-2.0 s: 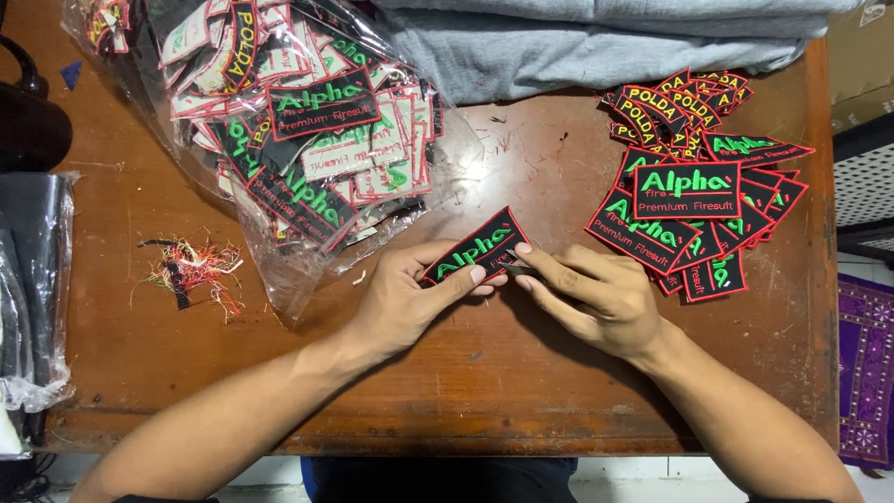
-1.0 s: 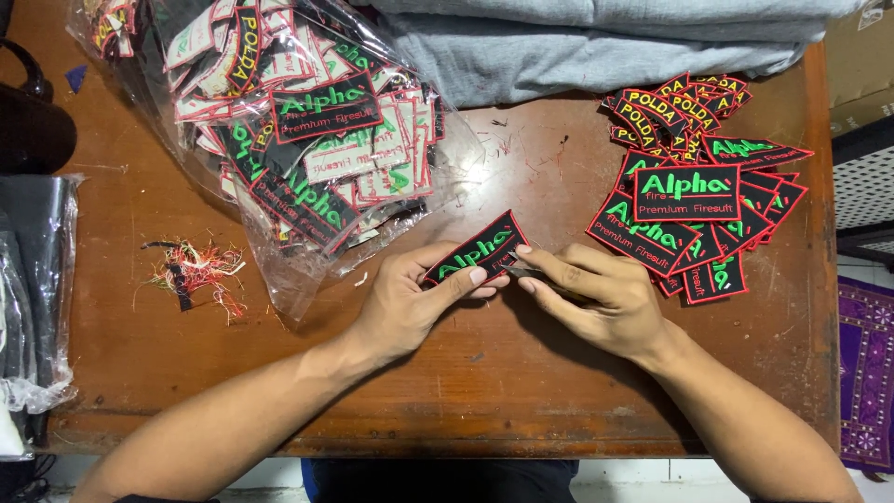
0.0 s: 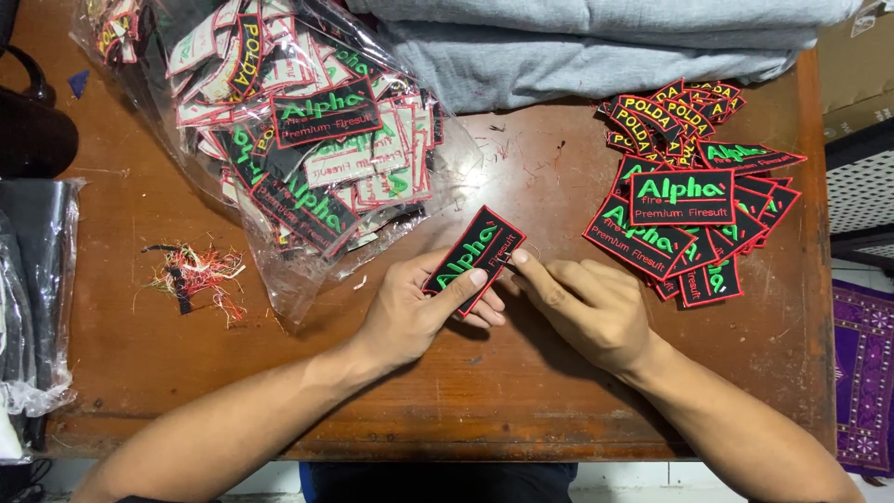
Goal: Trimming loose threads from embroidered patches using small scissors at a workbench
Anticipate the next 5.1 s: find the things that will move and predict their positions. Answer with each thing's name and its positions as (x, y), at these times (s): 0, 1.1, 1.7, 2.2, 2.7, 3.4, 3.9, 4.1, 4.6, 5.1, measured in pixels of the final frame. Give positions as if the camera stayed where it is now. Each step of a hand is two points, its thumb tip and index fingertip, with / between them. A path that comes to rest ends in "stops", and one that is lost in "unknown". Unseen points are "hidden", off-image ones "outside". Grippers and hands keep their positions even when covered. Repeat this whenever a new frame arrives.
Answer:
black Alpha patch with red border: (474, 261) (474, 262) (474, 262) (474, 261) (471, 256) (494, 271) (495, 248) (495, 247) (499, 250) (504, 256)
small thread snips: (524, 278) (522, 281) (523, 282) (524, 282) (547, 253) (572, 277) (581, 258) (590, 249) (581, 249) (573, 259)
left hand: (487, 276)/(493, 284) (485, 277)/(491, 290) (484, 278)/(493, 291) (486, 278)/(492, 289) (484, 278)/(489, 274) (487, 283)/(481, 283) (457, 250)/(478, 263) (455, 251)/(480, 264) (457, 251)/(483, 264) (462, 254)/(491, 262)
right hand: (525, 275)/(512, 259) (526, 288)/(511, 268) (524, 286)/(509, 270) (526, 288)/(511, 272) (547, 261)/(542, 236) (520, 280)/(532, 300) (545, 246)/(534, 277) (557, 232)/(534, 261) (551, 252)/(539, 256) (537, 264)/(534, 267)

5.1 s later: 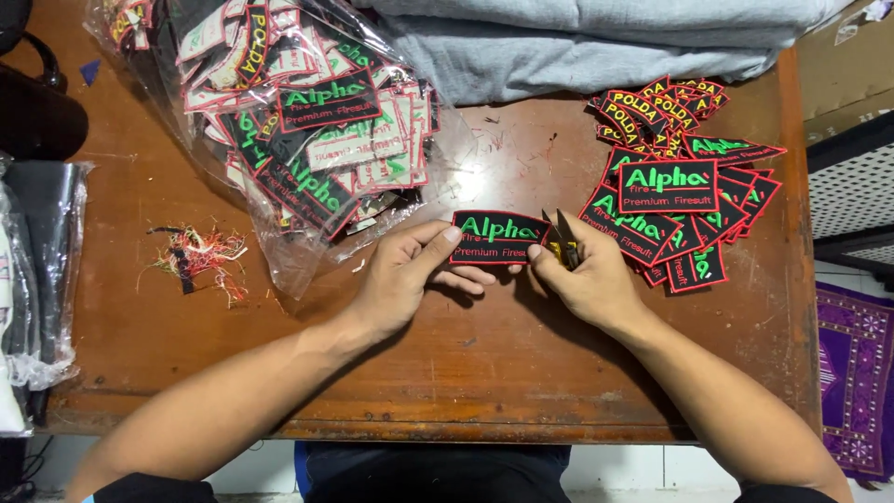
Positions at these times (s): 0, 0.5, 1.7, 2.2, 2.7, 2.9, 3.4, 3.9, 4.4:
black Alpha patch with red border: (499, 238) (484, 240) (522, 259) (501, 248) (488, 248) (486, 255) (515, 266) (581, 212) (673, 168)
small thread snips: (564, 242) (563, 254) (561, 236) (573, 243) (570, 251) (565, 255) (604, 227) (658, 201) hidden
left hand: (458, 233)/(485, 243) (474, 255)/(485, 235) (492, 271)/(496, 264) (463, 253)/(485, 241) (481, 252)/(473, 227) (428, 212)/(452, 232) (489, 268)/(493, 282) (474, 258)/(483, 254) (473, 262)/(487, 255)
right hand: (531, 247)/(528, 250) (524, 246)/(520, 240) (502, 261)/(531, 214) (534, 241)/(534, 232) (531, 247)/(527, 243) (528, 250)/(524, 252) (566, 209)/(555, 231) (610, 192)/(613, 185) (639, 200)/(634, 197)

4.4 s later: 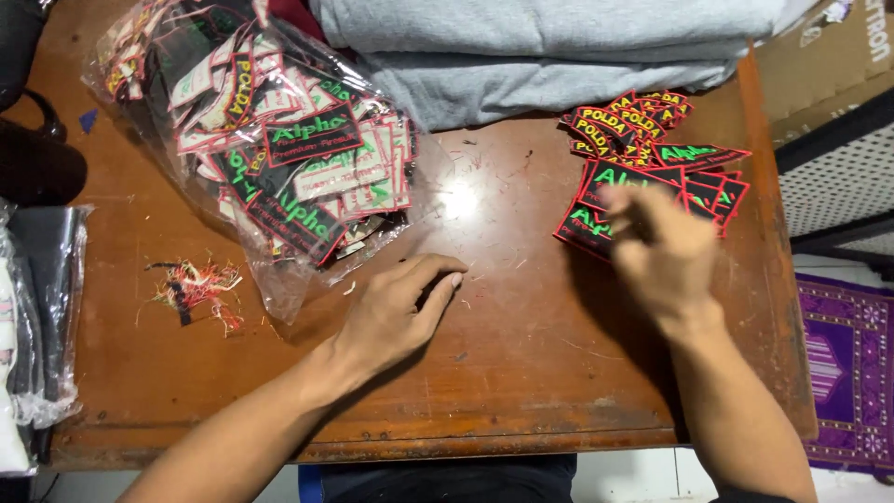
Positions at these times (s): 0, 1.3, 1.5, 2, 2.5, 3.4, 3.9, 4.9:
black Alpha patch with red border: (296, 222) (447, 255) (454, 258) (459, 286) (474, 242) (453, 220) (460, 243) (455, 240)
small thread snips: hidden (539, 271) (541, 275) (525, 285) (578, 232) (560, 177) (551, 197) (533, 235)
left hand: (458, 279)/(471, 271) (448, 298)/(470, 278) (444, 286)/(462, 241) (468, 316)/(479, 263) (457, 227)/(467, 200) (458, 216)/(482, 189) (475, 253)/(492, 216) (474, 248)/(478, 233)
right hand: (613, 208)/(607, 206) (522, 271)/(538, 280) (518, 273)/(525, 278) (506, 292)/(503, 274) (525, 240)/(525, 239) (566, 182)/(542, 142) (566, 209)/(572, 148) (534, 233)/(517, 219)

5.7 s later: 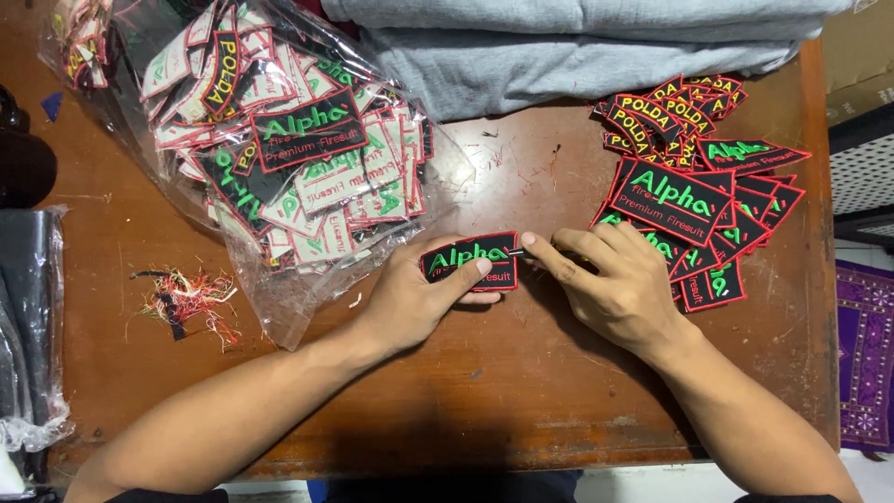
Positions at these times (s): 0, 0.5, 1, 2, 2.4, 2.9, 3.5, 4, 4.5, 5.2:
black Alpha patch with red border: (469, 263) (471, 264) (470, 264) (470, 264) (469, 264) (469, 266) (468, 281) (471, 276) stops
small thread snips: (542, 254) (541, 256) (541, 257) (540, 257) (540, 258) (548, 261) (561, 266) (540, 307) (563, 270) (543, 283)
left hand: (491, 264)/(498, 247) (491, 265)/(499, 253) (490, 264)/(500, 254) (491, 265)/(500, 250) (491, 265)/(501, 253) (491, 270)/(500, 254) (488, 284)/(508, 266) stops
right hand: (544, 254)/(524, 239) (546, 256)/(523, 242) (548, 258)/(523, 244) (544, 259)/(523, 243) (546, 258)/(522, 242) (553, 259)/(541, 244) (545, 264)/(533, 249) (535, 306)/(519, 293) (549, 270)/(539, 252) (541, 288)/(537, 265)

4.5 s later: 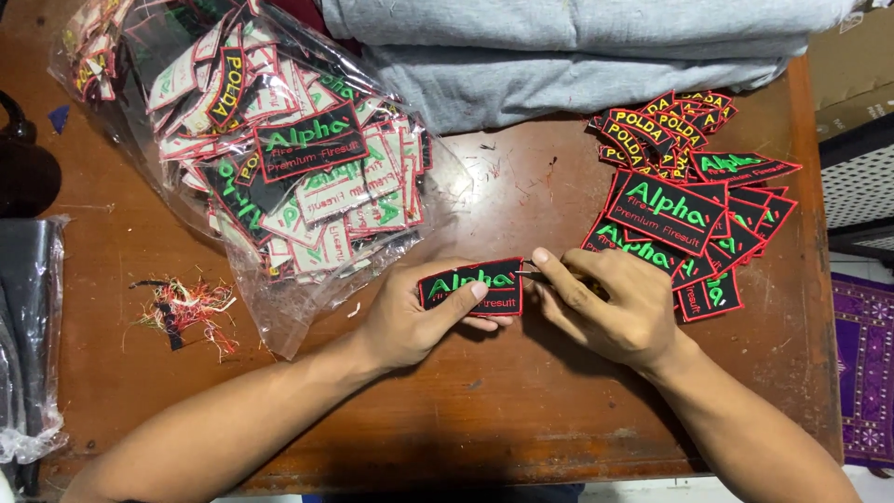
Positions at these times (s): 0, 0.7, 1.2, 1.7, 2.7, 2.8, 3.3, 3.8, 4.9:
small thread snips: (559, 278) (539, 291) (556, 288) (563, 284) (563, 288) (563, 288) (564, 292) (561, 293) (548, 303)
right hand: (544, 278)/(534, 260) (537, 296)/(532, 274) (535, 289)/(542, 266) (538, 294)/(534, 282) (541, 291)/(534, 286) (542, 289)/(534, 285) (540, 292)/(534, 285) (542, 287)/(533, 285) (536, 308)/(525, 304)

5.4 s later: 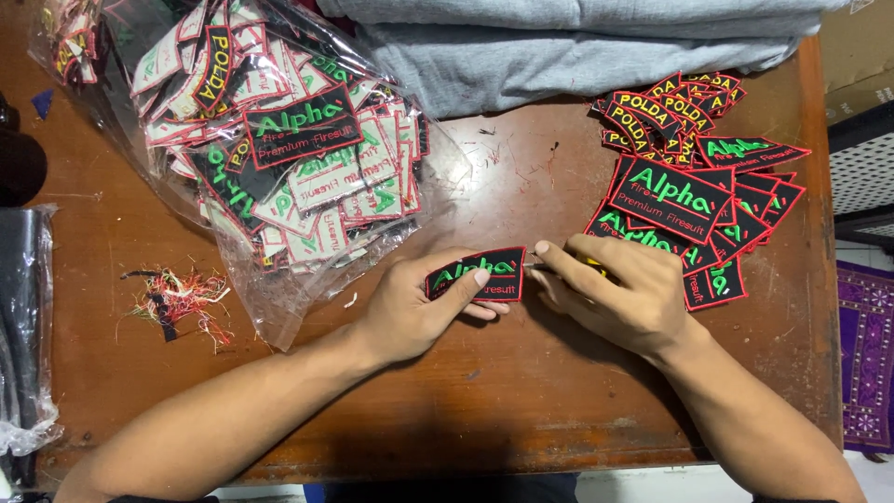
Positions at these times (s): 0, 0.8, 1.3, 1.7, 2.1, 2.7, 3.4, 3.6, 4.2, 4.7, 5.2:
small thread snips: (562, 268) (534, 306) (555, 279) (554, 278) (552, 288) (542, 322) (534, 311) (521, 367) (546, 275) stops
right hand: (545, 268)/(539, 253) (525, 302)/(514, 299) (540, 275)/(530, 262) (541, 271)/(530, 266) (543, 278)/(532, 272) (520, 311)/(538, 326) (529, 318)/(513, 280) (513, 379)/(491, 342) (536, 278)/(527, 258) stops

